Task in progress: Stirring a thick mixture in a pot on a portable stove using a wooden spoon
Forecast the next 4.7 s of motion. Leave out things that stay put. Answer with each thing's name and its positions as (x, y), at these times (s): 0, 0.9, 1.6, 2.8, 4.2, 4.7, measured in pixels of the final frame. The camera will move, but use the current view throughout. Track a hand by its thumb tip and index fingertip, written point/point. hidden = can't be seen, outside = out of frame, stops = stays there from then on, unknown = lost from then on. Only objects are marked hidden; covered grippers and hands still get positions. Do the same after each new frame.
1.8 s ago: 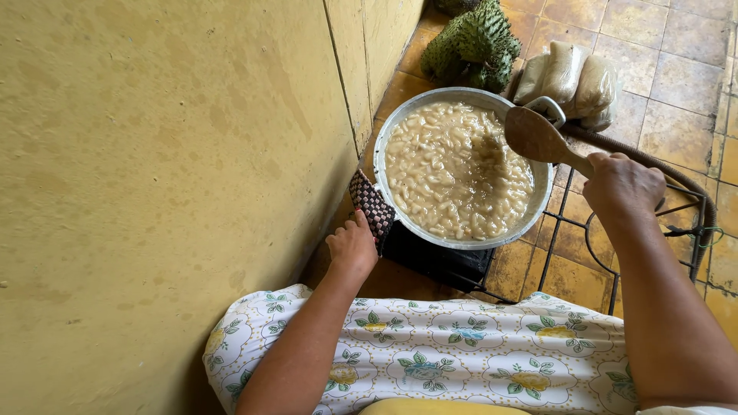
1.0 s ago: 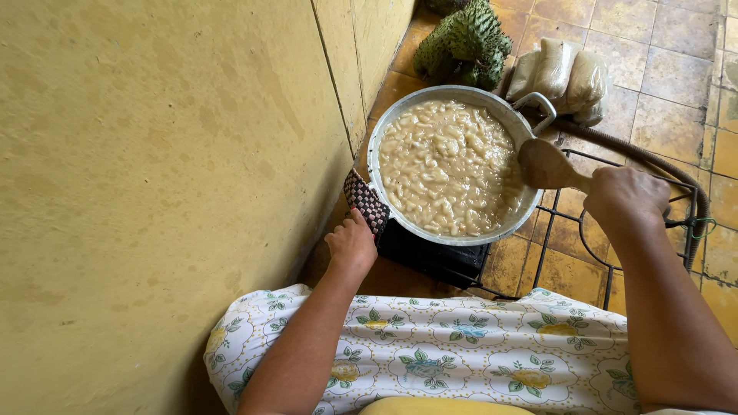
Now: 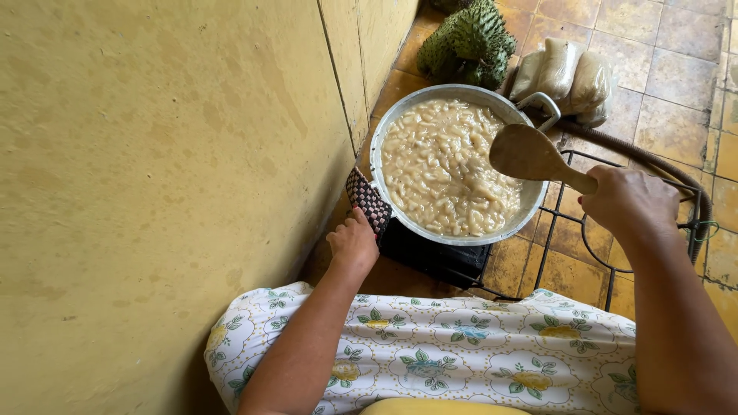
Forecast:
wooden spoon: (553, 167) (555, 152) (563, 152) (570, 152) (520, 102) (490, 95)
right hand: (579, 195)/(589, 192) (578, 181)/(590, 177) (587, 181)/(601, 178) (603, 176)/(605, 178) (566, 106)/(556, 101) (541, 88)/(523, 79)

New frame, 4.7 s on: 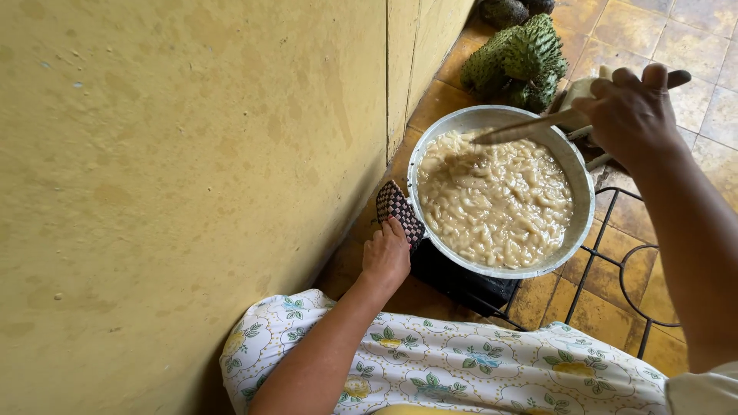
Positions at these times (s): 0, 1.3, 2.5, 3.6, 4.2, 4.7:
wooden spoon: (542, 122) (483, 165) (642, 214) (589, 214) (584, 228) (564, 256)
right hand: (597, 121)/(580, 109) (507, 143)/(518, 159) (686, 243)/(684, 242) (646, 235)/(640, 244) (625, 248)/(632, 252) (615, 272)/(624, 284)

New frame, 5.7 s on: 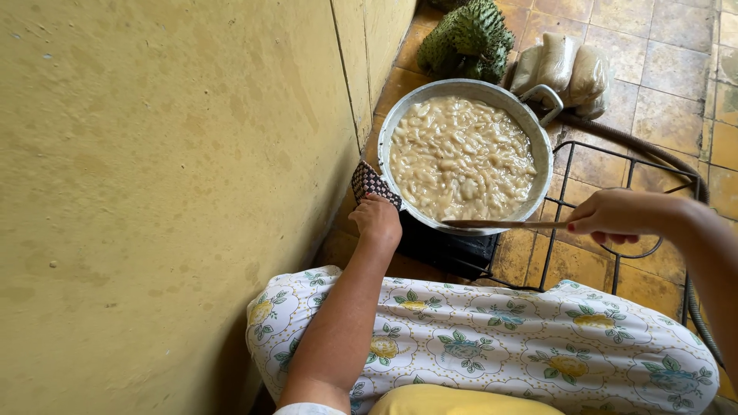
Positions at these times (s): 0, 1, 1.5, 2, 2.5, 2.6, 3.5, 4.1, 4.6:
wooden spoon: (513, 225) (483, 198) (472, 176) (455, 171) (423, 179) (453, 160) (499, 150) (579, 140) (582, 144)
right hand: (577, 231)/(566, 237) (533, 225)/(528, 239) (504, 217)/(504, 215) (470, 213)/(467, 222) (446, 212)/(443, 233) (458, 207)/(453, 213) (521, 182)/(520, 186) (617, 154)/(614, 157) (615, 147)/(623, 166)

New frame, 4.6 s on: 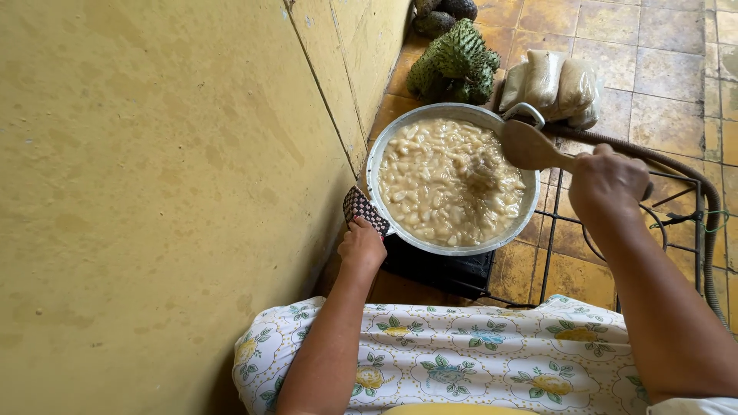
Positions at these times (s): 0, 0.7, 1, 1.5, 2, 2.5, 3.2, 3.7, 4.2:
wooden spoon: (553, 157) (535, 152) (516, 144) (519, 153) (515, 158) (527, 178) (541, 158) (524, 164) (452, 187)
left hand: (372, 241)/(355, 219) (410, 268)/(395, 243) (382, 246)/(359, 233) (380, 255)/(356, 233) (372, 248)/(364, 243) (376, 249)/(364, 240) (375, 252)/(365, 240) (375, 252)/(364, 242) (374, 245)/(365, 239)
right hand: (585, 158)/(596, 176) (562, 157)/(569, 167) (555, 149)/(552, 149) (561, 155)/(557, 159) (552, 164)/(551, 158) (563, 192)/(567, 206) (572, 181)/(585, 175) (561, 183)/(564, 176) (494, 202)/(482, 185)

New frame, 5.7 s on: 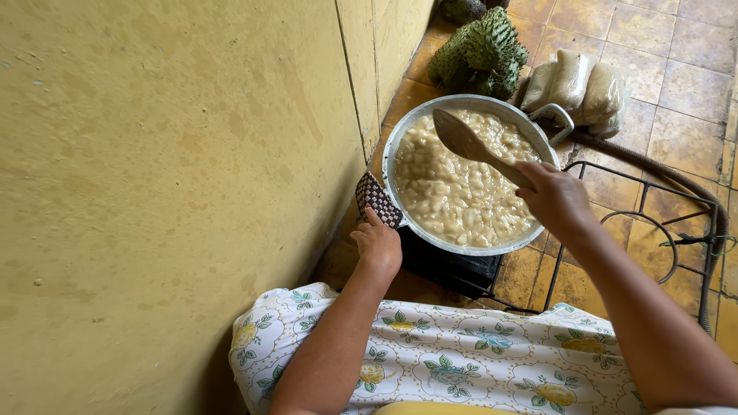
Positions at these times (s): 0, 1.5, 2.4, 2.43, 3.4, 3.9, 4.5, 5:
wooden spoon: (487, 156) (482, 167) (527, 167) (532, 165) (548, 169) (499, 197) (500, 189) (487, 186)
right hand: (517, 189)/(510, 163) (510, 182)/(501, 172) (562, 178)/(550, 172) (569, 178)/(558, 172) (598, 159)/(611, 140) (520, 188)/(518, 187) (538, 181)/(545, 169) (525, 181)/(529, 172)

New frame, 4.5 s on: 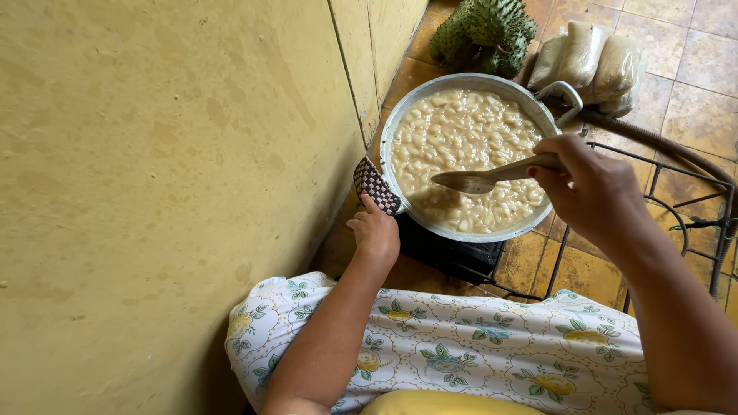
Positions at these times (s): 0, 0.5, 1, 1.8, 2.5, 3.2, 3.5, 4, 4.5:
wooden spoon: (496, 175) (483, 173) (480, 163) (495, 134) (476, 144) (470, 142) (480, 135) (498, 131) (538, 132)
right hand: (536, 166)/(543, 153) (522, 166)/(527, 156) (515, 155)/(514, 155) (541, 130)/(548, 119) (515, 147)/(510, 130) (522, 141)/(515, 130) (537, 134)/(530, 121) (553, 132)/(548, 116) (595, 116)/(599, 101)

